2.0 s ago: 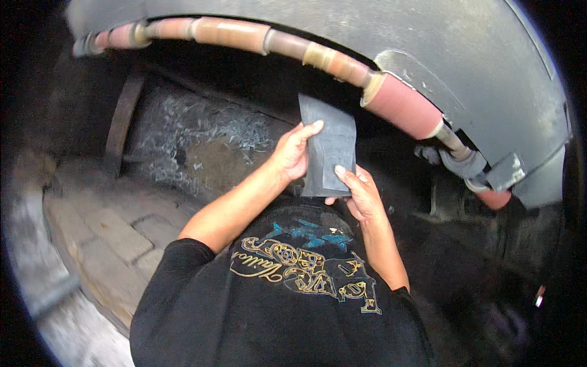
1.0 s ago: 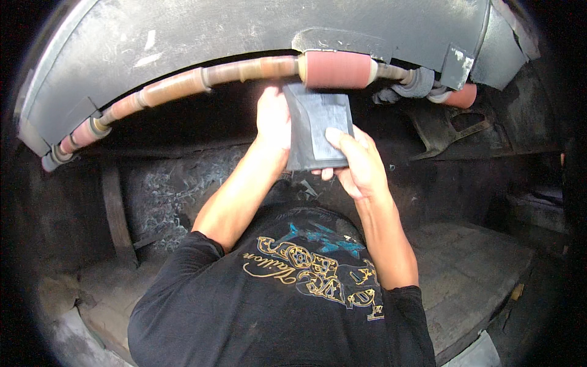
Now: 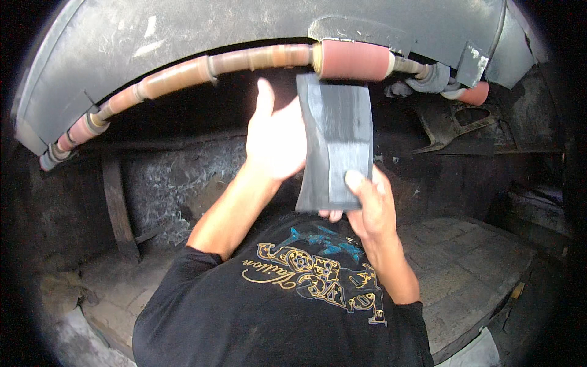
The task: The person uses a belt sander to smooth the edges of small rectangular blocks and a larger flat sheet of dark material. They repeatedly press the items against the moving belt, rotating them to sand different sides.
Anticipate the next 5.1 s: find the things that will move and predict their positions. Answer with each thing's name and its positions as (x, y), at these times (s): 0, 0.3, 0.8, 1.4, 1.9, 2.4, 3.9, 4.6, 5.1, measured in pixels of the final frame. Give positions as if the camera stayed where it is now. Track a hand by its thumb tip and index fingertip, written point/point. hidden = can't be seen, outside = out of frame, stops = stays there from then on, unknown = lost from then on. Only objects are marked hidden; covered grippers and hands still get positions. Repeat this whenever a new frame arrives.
dark gray rectangular backing sheet: (330, 142) (327, 105) (339, 149) (328, 133) (323, 104) (334, 149) (320, 148) (330, 104) (339, 157)
dark gray sole-shaped rubber piece: (345, 142) (347, 107) (353, 149) (344, 131) (341, 105) (349, 151) (321, 143) (332, 93) (340, 146)
left hand: (260, 83)/(325, 81) (264, 55)/(320, 48) (266, 88)/(332, 86) (263, 75)/(320, 69) (262, 59)/(312, 51) (261, 92)/(333, 91) (311, 133)/(319, 126) (265, 49)/(294, 41) (272, 96)/(334, 95)
right hand: (350, 173)/(335, 162) (352, 116)/(336, 114) (360, 183)/(342, 176) (347, 161)/(332, 155) (347, 116)/(333, 119) (356, 192)/(340, 182) (324, 163)/(322, 150) (340, 95)/(333, 89) (355, 174)/(345, 155)

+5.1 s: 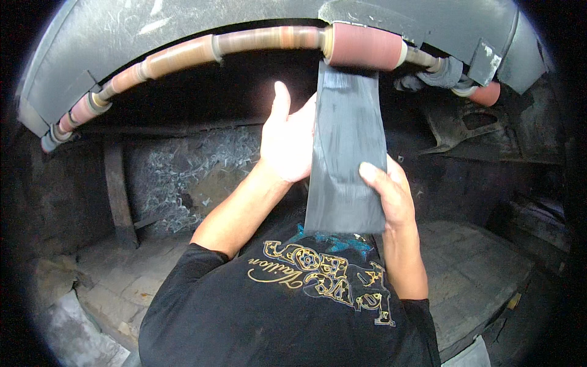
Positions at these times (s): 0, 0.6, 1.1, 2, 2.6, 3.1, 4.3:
dark gray rectangular backing sheet: (347, 147) (323, 159) (334, 136) (342, 159) (336, 139) (340, 98) (344, 120)
dark gray sole-shaped rubber piece: (349, 136) (326, 153) (343, 137) (342, 155) (336, 129) (344, 87) (355, 104)
left hand: (281, 81)/(344, 84) (306, 153)/(314, 141) (324, 105)/(334, 96) (335, 174)/(341, 153) (317, 96)/(337, 99) (282, 32)/(317, 27) (292, 54)/(336, 56)
right hand: (363, 164)/(353, 145) (340, 170)/(343, 144) (344, 122)/(336, 120) (357, 162)/(359, 148) (341, 155)/(333, 149) (351, 83)/(342, 80) (361, 116)/(351, 111)

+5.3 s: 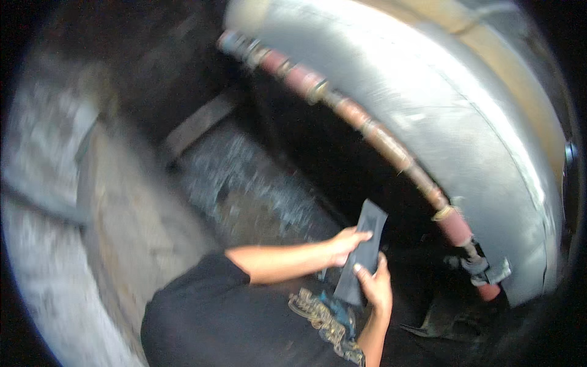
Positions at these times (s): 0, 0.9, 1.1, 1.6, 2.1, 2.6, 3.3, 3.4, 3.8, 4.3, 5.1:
dark gray rectangular backing sheet: (360, 252) (264, 187) (224, 137) (197, 125) stops
dark gray sole-shaped rubber piece: (365, 248) (326, 220) (310, 222) (287, 212) (286, 185) (335, 215) (389, 253) (393, 257) (411, 250) (406, 263) (417, 253)
gray rectangular sheet with serrated edge: hidden (164, 150) (164, 150) (169, 158) (209, 153) (336, 189) (411, 238) (418, 243) (447, 250) (438, 257) (443, 242)
left hand: (372, 233)/(374, 233) (262, 180)/(263, 186) (213, 132)/(213, 133) (174, 171)/(175, 173) (215, 163)/(220, 164) (323, 197)/(334, 199) (401, 229)/(405, 234) (406, 227)/(410, 236) (411, 189)/(427, 207) (408, 198)/(429, 229) (414, 195)/(430, 213)
right hand: (357, 269)/(377, 251) (330, 226)/(338, 232) (315, 221)/(320, 223) (290, 209)/(295, 213) (285, 194)/(292, 197) (337, 222)/(338, 229) (387, 262)/(381, 259) (390, 266)/(386, 260) (420, 251)/(413, 245) (404, 272)/(404, 262) (425, 254)/(417, 250)

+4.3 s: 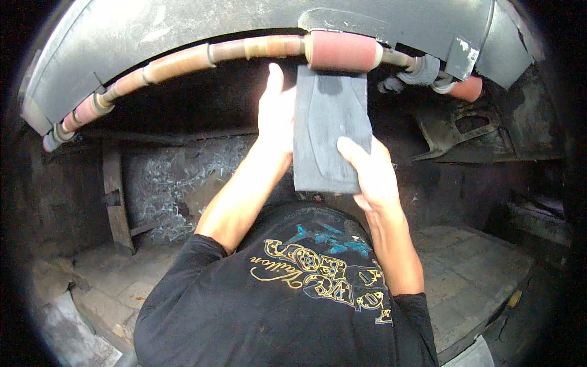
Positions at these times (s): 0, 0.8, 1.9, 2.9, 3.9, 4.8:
dark gray sole-shaped rubber piece: (337, 128) (339, 108) (338, 124) (336, 132) (341, 141) (334, 110)
gray rectangular sheet with serrated edge: (330, 128) (318, 96) (337, 109) (336, 119) (332, 131) (324, 94)
left hand: (271, 68)/(328, 72) (279, 57)/(311, 57) (274, 61)/(324, 54) (267, 70)/(324, 73) (281, 87)/(333, 86) (279, 54)/(315, 51)
right hand: (341, 143)/(334, 130) (345, 104)/(335, 105) (350, 137)/(336, 134) (343, 152)/(334, 144) (347, 169)/(339, 156) (339, 99)/(331, 96)

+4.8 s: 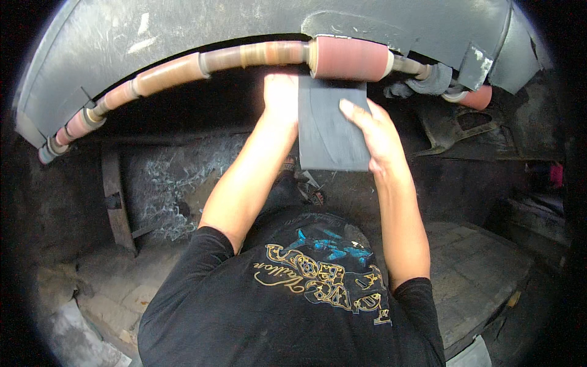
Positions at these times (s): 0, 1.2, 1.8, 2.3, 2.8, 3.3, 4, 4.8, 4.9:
dark gray sole-shaped rubber piece: (338, 117) (350, 114) (344, 153) (343, 146) (334, 131) (343, 158) (336, 147) (337, 135) (343, 146)
gray rectangular sheet with serrated edge: (333, 121) (344, 116) (340, 155) (339, 147) (330, 133) (340, 159) (332, 148) (333, 137) (339, 147)
left hand: (278, 56)/(317, 53) (293, 52)/(329, 48) (275, 84)/(335, 79) (268, 75)/(329, 69) (265, 73)/(322, 69) (277, 92)/(337, 94) (321, 123)/(331, 115) (277, 68)/(318, 66) (277, 81)/(331, 83)
right hand: (344, 108)/(335, 102) (358, 95)/(343, 90) (353, 165)/(341, 153) (351, 149)/(338, 136) (341, 125)/(333, 117) (349, 169)/(341, 155) (332, 191)/(369, 153) (348, 134)/(344, 124) (354, 155)/(349, 144)

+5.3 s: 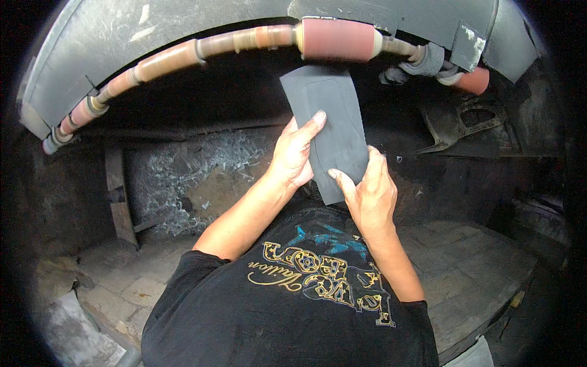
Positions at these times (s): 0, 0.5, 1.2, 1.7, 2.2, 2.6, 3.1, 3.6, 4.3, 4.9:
dark gray sole-shaped rubber piece: (333, 131) (330, 136) (336, 127) (339, 109) (341, 146) (340, 133) (339, 152) (344, 150) (348, 130) (340, 132)
gray rectangular sheet with serrated edge: (329, 132) (327, 135) (332, 128) (334, 111) (337, 148) (336, 135) (336, 153) (342, 149) (344, 130) (337, 130)
left hand: (318, 114)/(326, 104) (304, 109)/(334, 111) (302, 64)/(343, 80) (323, 91)/(303, 72) (257, 88)/(326, 81) (261, 64)/(321, 59) (315, 119)/(330, 104) (321, 106)/(344, 110) (299, 68)/(338, 67) (331, 133)/(342, 125)
right hand: (340, 169)/(371, 143) (353, 169)/(364, 152) (343, 131)/(337, 123) (348, 107)/(335, 102) (346, 168)/(337, 157) (349, 144)/(341, 132) (348, 173)/(342, 161) (343, 191)/(356, 179) (363, 127)/(350, 116) (326, 176)/(359, 148)

